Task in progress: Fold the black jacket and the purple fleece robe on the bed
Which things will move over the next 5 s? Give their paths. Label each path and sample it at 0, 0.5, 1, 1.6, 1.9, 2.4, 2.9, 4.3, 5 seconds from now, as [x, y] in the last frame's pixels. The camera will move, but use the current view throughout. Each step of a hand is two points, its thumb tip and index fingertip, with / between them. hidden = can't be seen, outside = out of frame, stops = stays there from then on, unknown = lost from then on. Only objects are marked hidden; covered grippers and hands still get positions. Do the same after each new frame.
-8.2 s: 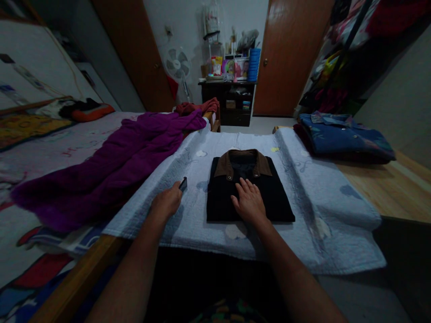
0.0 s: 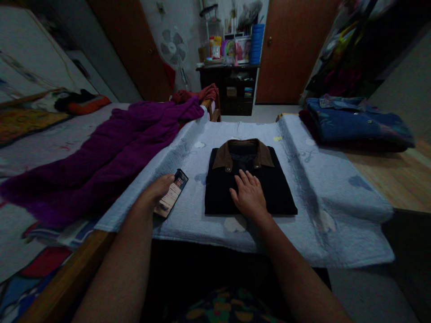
pink smartphone: [172, 193] [172, 193] [172, 193] [195, 181] [174, 206] [181, 199] stops
left hand: [177, 178]/[179, 186] [178, 179]/[178, 184] [178, 178]/[179, 185] [196, 185]/[192, 183] [196, 189]/[194, 184] [214, 186]/[216, 177] [234, 195]/[235, 182] [249, 162]/[247, 153] [250, 164]/[247, 152]

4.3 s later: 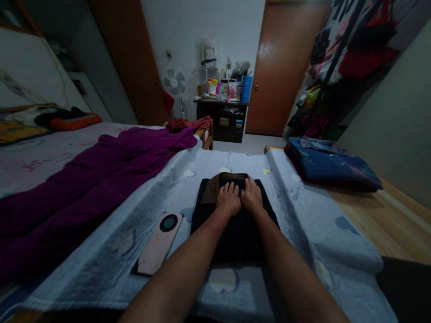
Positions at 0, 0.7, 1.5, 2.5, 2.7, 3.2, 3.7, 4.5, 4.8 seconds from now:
left hand: [240, 197]/[238, 186] [240, 199]/[238, 185] [240, 199]/[237, 185] [235, 217]/[226, 200] [233, 217]/[227, 202] [227, 220]/[213, 203] [222, 224]/[207, 209] [218, 220]/[213, 206] [228, 219]/[228, 206]
right hand: [243, 189]/[246, 178] [246, 181]/[249, 179] [249, 215]/[250, 201] [249, 219]/[243, 207] [237, 220]/[237, 208] [249, 224]/[253, 208] [254, 225]/[258, 211] [252, 218]/[255, 204] [230, 224]/[230, 209]

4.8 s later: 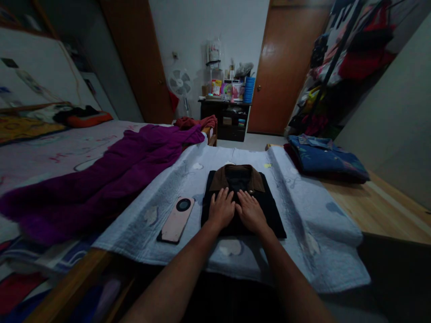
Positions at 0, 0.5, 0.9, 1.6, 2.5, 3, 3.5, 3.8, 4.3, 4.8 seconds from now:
black jacket with brown collar: [240, 200] [240, 200] [240, 201] [244, 199] [334, 143] [344, 139] [333, 152] stops
left hand: [234, 202]/[233, 192] [221, 202]/[209, 190] [217, 194]/[212, 193] [225, 194]/[225, 193] [311, 135]/[310, 132] [327, 135]/[321, 131] [327, 149]/[326, 142] [325, 161]/[320, 153] [305, 184]/[301, 170] [236, 205]/[233, 193]
right hand: [235, 205]/[235, 194] [261, 205]/[264, 196] [266, 199]/[273, 196] [269, 200]/[266, 190] [359, 142]/[358, 133] [368, 142]/[375, 132] unknown

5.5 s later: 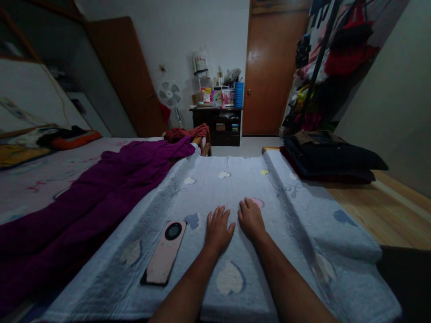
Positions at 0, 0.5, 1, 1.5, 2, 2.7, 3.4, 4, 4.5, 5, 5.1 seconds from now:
purple fleece robe: [94, 202] [94, 202] [94, 202] [94, 202] [94, 202] [95, 206] [109, 202] [143, 192] [217, 188] [223, 191] [223, 192]
left hand: [233, 223]/[230, 211] [234, 221]/[231, 209] [235, 219]/[231, 207] [234, 221]/[232, 210] [171, 187]/[169, 177] [127, 186]/[113, 180] [154, 172]/[153, 165] [191, 158]/[191, 154] [257, 194]/[258, 191] [236, 225]/[229, 199] [233, 222]/[226, 200]

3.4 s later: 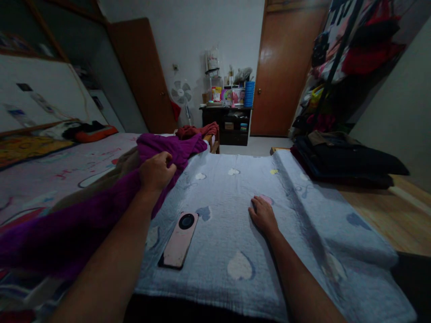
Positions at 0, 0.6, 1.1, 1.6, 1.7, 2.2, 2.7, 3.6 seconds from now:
purple fleece robe: [131, 190] [163, 183] [229, 184] [233, 188] [234, 189] [231, 189] stops
left hand: [172, 165]/[171, 159] [208, 153]/[208, 150] [268, 192]/[269, 189] [246, 221]/[240, 195] [243, 218]/[237, 196] [240, 213]/[236, 201] [207, 201]/[213, 196] [238, 219]/[234, 207]

